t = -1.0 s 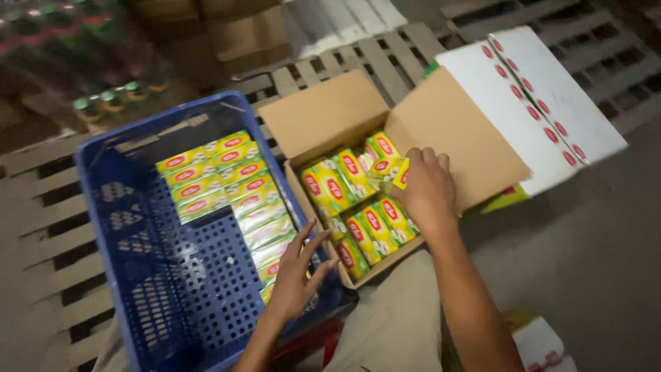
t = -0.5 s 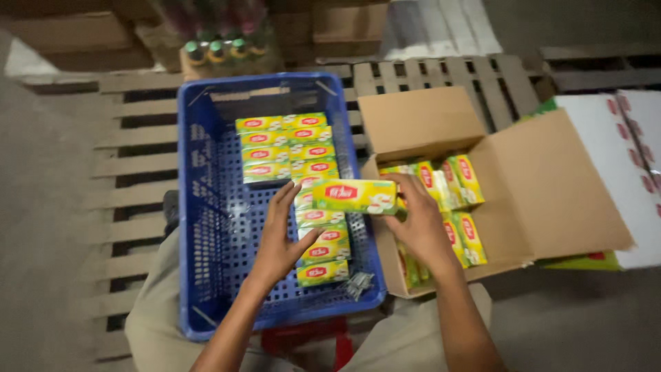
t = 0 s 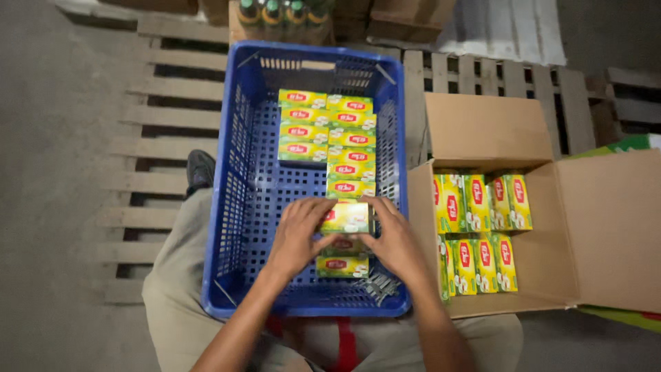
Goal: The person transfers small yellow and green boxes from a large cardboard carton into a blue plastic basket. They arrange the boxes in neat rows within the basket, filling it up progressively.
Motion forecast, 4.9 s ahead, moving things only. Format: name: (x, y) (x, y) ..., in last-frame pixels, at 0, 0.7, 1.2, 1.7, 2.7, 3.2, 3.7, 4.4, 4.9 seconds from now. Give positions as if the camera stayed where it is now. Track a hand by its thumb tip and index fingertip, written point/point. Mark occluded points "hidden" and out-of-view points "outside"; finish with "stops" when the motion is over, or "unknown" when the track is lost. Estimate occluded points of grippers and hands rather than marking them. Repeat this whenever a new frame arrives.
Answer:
small yellow and green box: (343, 217) (294, 168) (300, 165) (303, 165) (301, 162) (310, 168) stops
small yellow and green box: (518, 202) (518, 202) (518, 202) (518, 202) (518, 202) (518, 202) (522, 196) (525, 214) (557, 191)
left hand: (338, 237)/(336, 202) (291, 179)/(301, 159) (298, 175)/(310, 153) (285, 181)/(312, 153) (310, 181)/(326, 155) (420, 276)/(421, 252) (451, 302)/(462, 276) (451, 302)/(462, 275) (415, 285)/(426, 247)
right hand: (358, 238)/(358, 201) (374, 221)/(375, 210) (371, 217)/(372, 208) (372, 217)/(373, 209) (368, 227)/(370, 209) (504, 236)/(512, 222) (501, 215)/(525, 220) (506, 236)/(540, 240) (552, 237)/(597, 207)

